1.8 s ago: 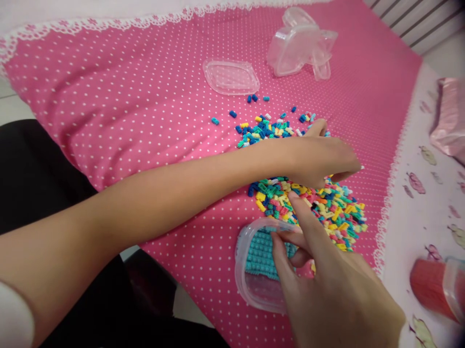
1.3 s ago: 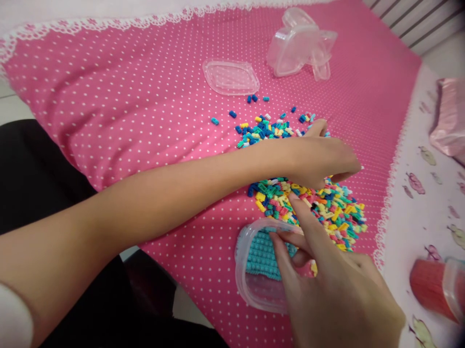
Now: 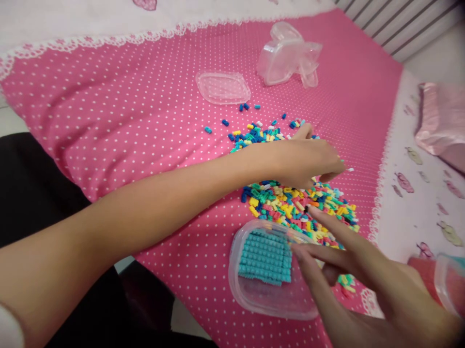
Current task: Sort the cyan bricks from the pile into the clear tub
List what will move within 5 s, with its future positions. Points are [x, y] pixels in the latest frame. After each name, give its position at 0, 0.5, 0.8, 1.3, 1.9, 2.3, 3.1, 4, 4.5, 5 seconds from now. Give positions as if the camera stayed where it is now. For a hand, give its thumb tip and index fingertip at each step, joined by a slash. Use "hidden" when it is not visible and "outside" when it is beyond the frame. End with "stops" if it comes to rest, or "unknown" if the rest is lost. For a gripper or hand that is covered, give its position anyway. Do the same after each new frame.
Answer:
small cyan brick: hidden hidden hidden hidden hidden hidden [349, 190] [353, 200] [279, 227] [272, 231]
left hand: [309, 176]/[321, 184] [308, 162]/[306, 171] [296, 133]/[293, 138] [295, 157]/[292, 163] [300, 163]/[298, 169] [304, 169]/[300, 172] [312, 172]/[308, 176] [310, 176]/[314, 179] [309, 178]/[315, 183] [310, 176]/[316, 183]
right hand: [314, 246]/[316, 210] [340, 200]/[330, 188] [322, 194]/[324, 177] [355, 192]/[357, 175] [345, 195]/[333, 186] [350, 191]/[339, 186] [357, 193]/[348, 187] [357, 200]/[339, 193] [284, 244]/[277, 230] [286, 231]/[277, 238]

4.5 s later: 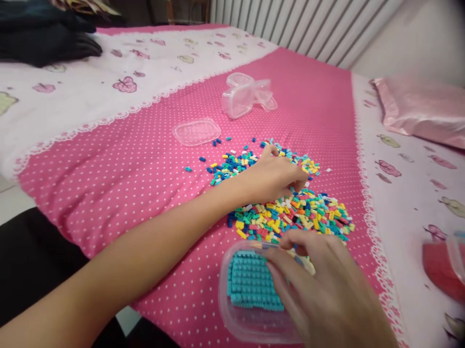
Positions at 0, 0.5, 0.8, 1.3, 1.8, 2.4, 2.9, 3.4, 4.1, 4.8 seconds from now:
small cyan brick: [265, 247] [258, 253] [261, 256] [258, 252] hidden hidden hidden hidden hidden hidden
left hand: [288, 191]/[294, 194] [287, 189]/[295, 194] [288, 189]/[297, 194] [288, 189]/[296, 194] [287, 190]/[293, 192] [287, 190]/[294, 192] [292, 190]/[296, 193] [291, 190]/[297, 193] [291, 191]/[295, 193] [318, 213]/[317, 209]
right hand: [273, 265]/[264, 252] [268, 251]/[265, 260] [269, 248]/[267, 253] [286, 256]/[265, 249] [308, 257]/[292, 264] [268, 243]/[262, 246] [277, 233]/[273, 246] [275, 236]/[273, 247] [285, 241]/[281, 255] [330, 208]/[322, 195]

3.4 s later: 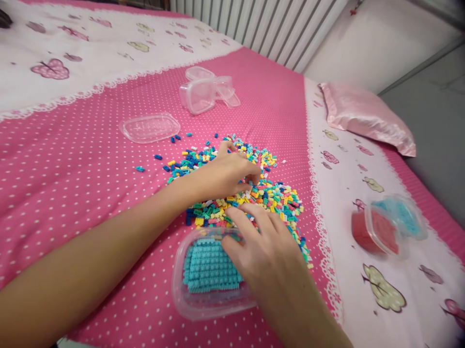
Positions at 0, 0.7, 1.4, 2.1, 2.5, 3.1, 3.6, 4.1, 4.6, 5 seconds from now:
small cyan brick: hidden hidden [270, 199] [248, 226] [222, 247] [219, 244] stops
left hand: [248, 185]/[253, 187] [248, 186]/[252, 188] [267, 203]/[266, 200] [253, 187]/[249, 181] [255, 192]/[254, 189] [256, 195]/[257, 194] stops
right hand: [230, 230]/[230, 241] [238, 234]/[236, 248] [274, 198]/[269, 187] [257, 230]/[249, 227] [235, 249]/[229, 254] [229, 239]/[228, 250] [232, 240]/[230, 253] [236, 244]/[229, 251] [232, 238]/[230, 252] [230, 239]/[228, 248]

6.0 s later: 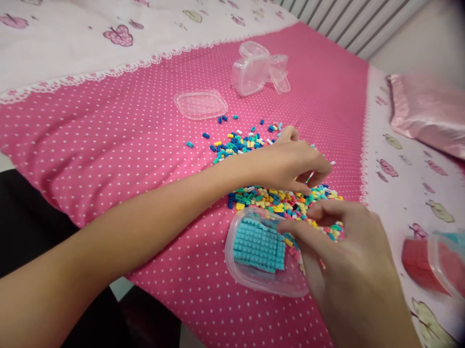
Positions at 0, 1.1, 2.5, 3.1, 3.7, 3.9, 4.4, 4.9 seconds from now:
left hand: [309, 191]/[307, 192] [309, 187]/[306, 190] [295, 146]/[287, 152] [298, 167]/[291, 172] [300, 169]/[291, 174] [298, 169]/[291, 173] [299, 170]/[292, 173] [337, 196]/[322, 189]
right hand: [297, 232]/[278, 222] [291, 227]/[267, 226] [340, 185]/[334, 172] [325, 194]/[315, 171] [318, 191]/[313, 182] [322, 190]/[316, 184] [332, 185]/[324, 184] [324, 191]/[322, 193]

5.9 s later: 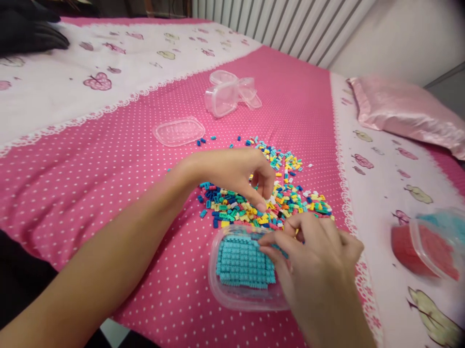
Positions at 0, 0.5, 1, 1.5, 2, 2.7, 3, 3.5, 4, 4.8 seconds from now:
small cyan brick: hidden hidden hidden hidden hidden hidden [312, 202] [294, 224] [288, 218] [298, 221]
left hand: [265, 210]/[264, 204] [253, 233]/[240, 226] [251, 232]/[242, 225] [252, 232]/[244, 225] [253, 234]/[243, 226] [265, 223]/[249, 224] [269, 220]/[249, 222] [276, 218]/[260, 222] [278, 219]/[279, 219] [280, 221]/[277, 219]
right hand: [266, 238]/[268, 246] [263, 236]/[264, 248] [280, 246]/[271, 257] [272, 248]/[268, 254] [269, 247]/[265, 254] [317, 203]/[306, 202] [314, 205]/[306, 203] [300, 225]/[289, 229] [300, 221]/[286, 222] [305, 226]/[299, 225]

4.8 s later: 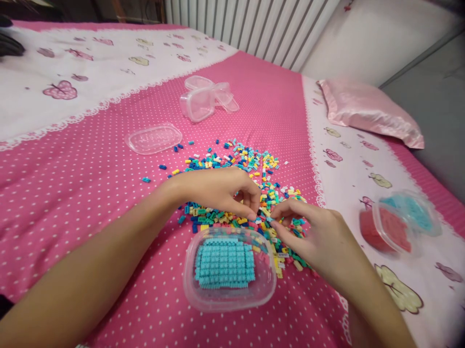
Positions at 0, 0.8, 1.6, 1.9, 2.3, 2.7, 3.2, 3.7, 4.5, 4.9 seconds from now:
small cyan brick: [268, 220] [250, 239] [229, 254] [231, 253] [233, 254] [233, 255] [236, 254] [238, 255] [235, 254] [234, 254]
left hand: [255, 221]/[253, 220] [242, 240]/[245, 229] [233, 250]/[227, 236] [234, 254]/[228, 236] [234, 249]/[230, 237] [235, 246]/[230, 237] [232, 248]/[227, 237] [235, 242]/[228, 236] [239, 241]/[229, 236] [239, 239]/[228, 234]
right hand: [278, 223]/[273, 224] [262, 243]/[258, 247] [243, 236]/[246, 250] [251, 240]/[251, 247] [249, 245]/[254, 249] [251, 245]/[255, 250] [262, 255]/[259, 251] [262, 257]/[256, 251] [257, 258]/[251, 253] [257, 258]/[249, 251]

